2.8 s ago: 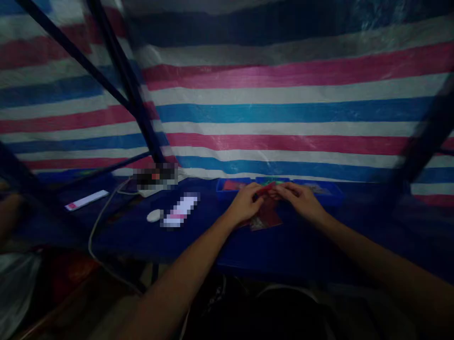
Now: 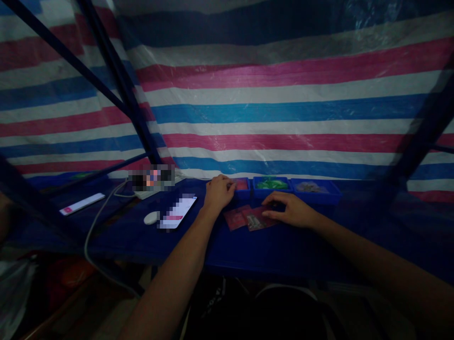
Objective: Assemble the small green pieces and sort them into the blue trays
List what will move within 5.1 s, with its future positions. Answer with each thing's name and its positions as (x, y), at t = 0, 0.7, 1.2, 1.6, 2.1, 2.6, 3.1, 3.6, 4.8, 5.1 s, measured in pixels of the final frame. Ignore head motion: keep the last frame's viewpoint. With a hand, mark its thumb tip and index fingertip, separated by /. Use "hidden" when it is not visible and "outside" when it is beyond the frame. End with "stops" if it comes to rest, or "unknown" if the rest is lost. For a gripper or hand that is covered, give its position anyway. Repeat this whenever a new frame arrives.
pink zip bag of small parts: (260, 219) (257, 220) (266, 203) (273, 203) (270, 202) (273, 199) (267, 198) (267, 195) (269, 198) (262, 191)
left hand: (236, 184)/(235, 185) (251, 187)/(253, 187) (267, 206)/(269, 201) (268, 201)/(269, 198) (267, 202)/(264, 204) (272, 209)/(270, 201) (267, 199)/(270, 199) (271, 211)/(268, 206) (265, 200)/(273, 195) (262, 187)/(261, 189)
right hand: (265, 215)/(263, 207) (266, 223)/(262, 221) (271, 198)/(270, 204) (274, 195)/(272, 192) (273, 196)/(272, 193) (273, 194)/(277, 192) (276, 190)/(278, 179) (274, 193)/(275, 191) (271, 202)/(271, 199) (277, 201)/(273, 193)

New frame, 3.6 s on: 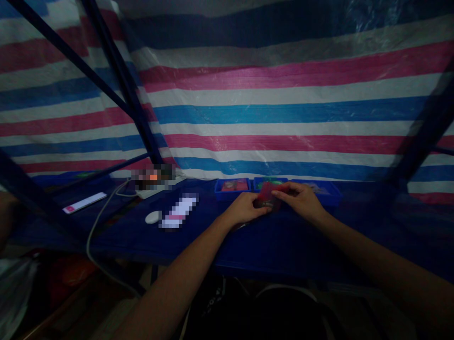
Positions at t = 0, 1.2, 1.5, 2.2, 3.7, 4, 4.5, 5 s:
pink zip bag of small parts: (268, 195) (269, 198) (263, 191) (233, 181) (231, 186) stops
pink zip bag of small parts: (241, 226) (241, 226) (241, 226) (241, 226) (241, 226) (241, 226) (243, 215) (259, 207)
left hand: (271, 211)/(268, 207) (266, 200)/(274, 195) (263, 187)/(261, 189) (227, 178)/(227, 174) (251, 200)/(246, 185) (251, 198)/(245, 185) (248, 190)/(245, 185) (251, 180)/(258, 184)
right hand: (275, 194)/(275, 192) (271, 202)/(272, 199) (277, 201)/(273, 193) (274, 200)/(272, 195) (264, 233)/(252, 228) (263, 228)/(250, 225) (265, 221)/(252, 221) (273, 196)/(276, 192)

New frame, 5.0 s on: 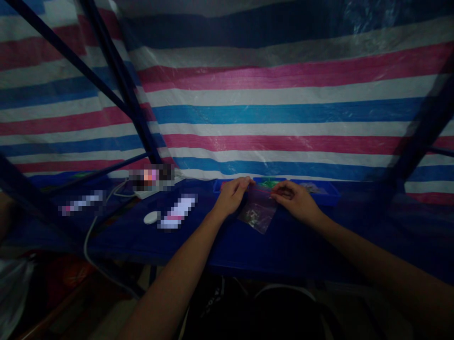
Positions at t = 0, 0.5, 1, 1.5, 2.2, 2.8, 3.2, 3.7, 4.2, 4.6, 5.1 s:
pink zip bag of small parts: (258, 208) (260, 216) (265, 220) (268, 216) (266, 196) (269, 199) (271, 200) (269, 200) (269, 200) (270, 202) (272, 188)
left hand: (250, 181)/(257, 185) (247, 186)/(259, 185) (262, 210)/(269, 206) (267, 208)/(268, 206) (267, 197)/(266, 192) (266, 196)/(264, 193) (264, 195)/(262, 194) (277, 215)/(276, 196) (267, 198)/(271, 195) (270, 202)/(273, 200) (266, 195)/(262, 188)
right hand: (272, 197)/(275, 192) (267, 212)/(265, 209) (271, 216)/(266, 210) (274, 206)/(270, 201) (274, 194)/(277, 180) (274, 195)/(275, 184) (274, 196)/(275, 191) (271, 195)/(274, 193) (272, 195)/(275, 181) (273, 196)/(275, 196) (283, 183)/(285, 186)

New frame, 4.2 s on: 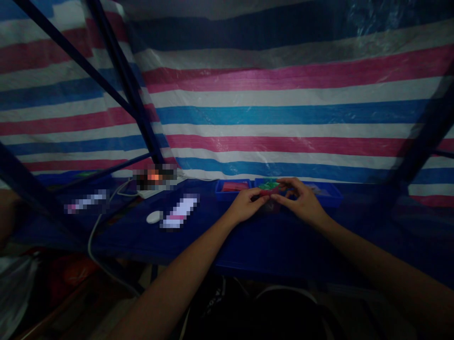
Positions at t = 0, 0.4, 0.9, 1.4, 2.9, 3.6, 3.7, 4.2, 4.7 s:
pink zip bag of small parts: (272, 200) (273, 203) (275, 189) (242, 181) (233, 187) stops
blue plastic tray: (321, 194) (321, 194) (321, 194) (321, 194) (321, 194) (317, 192) (318, 189) (304, 178) (286, 198)
pile of small metal screws: (317, 191) (317, 191) (317, 191) (317, 191) (317, 191) (317, 191) (314, 185) (289, 179) (272, 200)
left hand: (269, 198)/(273, 196) (272, 202)/(275, 200) (268, 196)/(264, 188) (235, 178)/(233, 172) (258, 205)/(250, 181) (258, 202)/(250, 184) (257, 202)/(250, 184) (258, 188)/(262, 184) (260, 201)/(266, 193)
right hand: (275, 196)/(278, 182) (275, 197)/(277, 197) (285, 184)/(287, 187) (280, 188)/(281, 193) (295, 184)/(295, 178) (325, 199)/(322, 176) (327, 194)/(327, 174) (316, 186)/(312, 163) (300, 204)/(293, 173)

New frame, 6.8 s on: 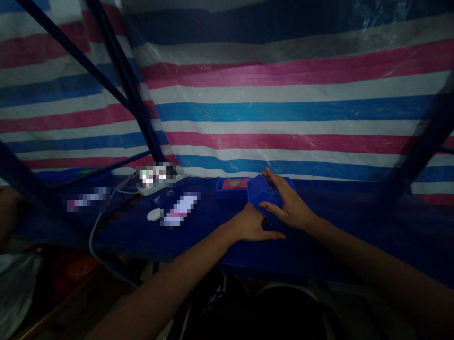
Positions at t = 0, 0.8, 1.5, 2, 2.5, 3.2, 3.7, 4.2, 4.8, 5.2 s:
blue plastic tray: (265, 193) (305, 184) (329, 176) (327, 186) (322, 192) (316, 189) (323, 191) stops
blue plastic tray: (274, 186) (274, 186) (274, 186) (274, 186) (274, 186) (274, 186) (276, 183) (275, 178) (274, 186) (287, 189)
pile of small metal screws: hidden (269, 220) (255, 216) (248, 211) stops
pile of small green pieces: (272, 182) (272, 182) (272, 182) (272, 182) (272, 182) (272, 182) (275, 179) (275, 175) (269, 184) (281, 184)
left hand: (285, 241)/(287, 199) (282, 229)/(283, 218) (270, 225)/(267, 215) (260, 214)/(260, 214) (259, 214)/(257, 211) (259, 213)/(257, 210) (261, 211)/(259, 209) (261, 201)/(247, 174) (263, 203)/(246, 172) (269, 219)/(260, 183)
right hand: (263, 206)/(268, 169) (303, 173)/(314, 148) (340, 174)/(353, 155) (341, 197)/(339, 179) (337, 202)/(330, 180) (302, 194)/(301, 181) (286, 189)/(286, 188) (293, 189)/(292, 185) (292, 196)/(292, 166) (304, 187)/(300, 162)

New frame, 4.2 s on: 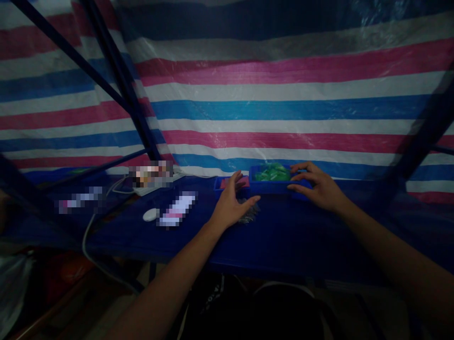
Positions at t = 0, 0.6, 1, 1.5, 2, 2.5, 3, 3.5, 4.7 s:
blue plastic tray: (273, 178) (272, 186) (285, 188) (289, 197) (291, 197) (285, 195) (276, 189) (273, 192) (273, 191)
pile of small green pieces: (272, 174) (269, 183) (280, 183) (283, 195) (273, 208) (269, 213) (268, 216) (265, 217) (269, 221)
left hand: (259, 200)/(245, 174) (260, 203)/(244, 171) (266, 219)/(258, 182) (256, 215)/(259, 194) (253, 212)/(262, 206) (270, 218)/(282, 199) (271, 217)/(283, 197) (271, 219)/(279, 203) (280, 233)/(283, 204)
right hand: (291, 188)/(290, 184) (290, 196)/(289, 165) (301, 186)/(298, 161) (304, 193)/(297, 165) (296, 195)/(295, 160) (288, 195)/(292, 157) (273, 208)/(277, 166) (269, 208)/(273, 167) (269, 210)/(270, 168)

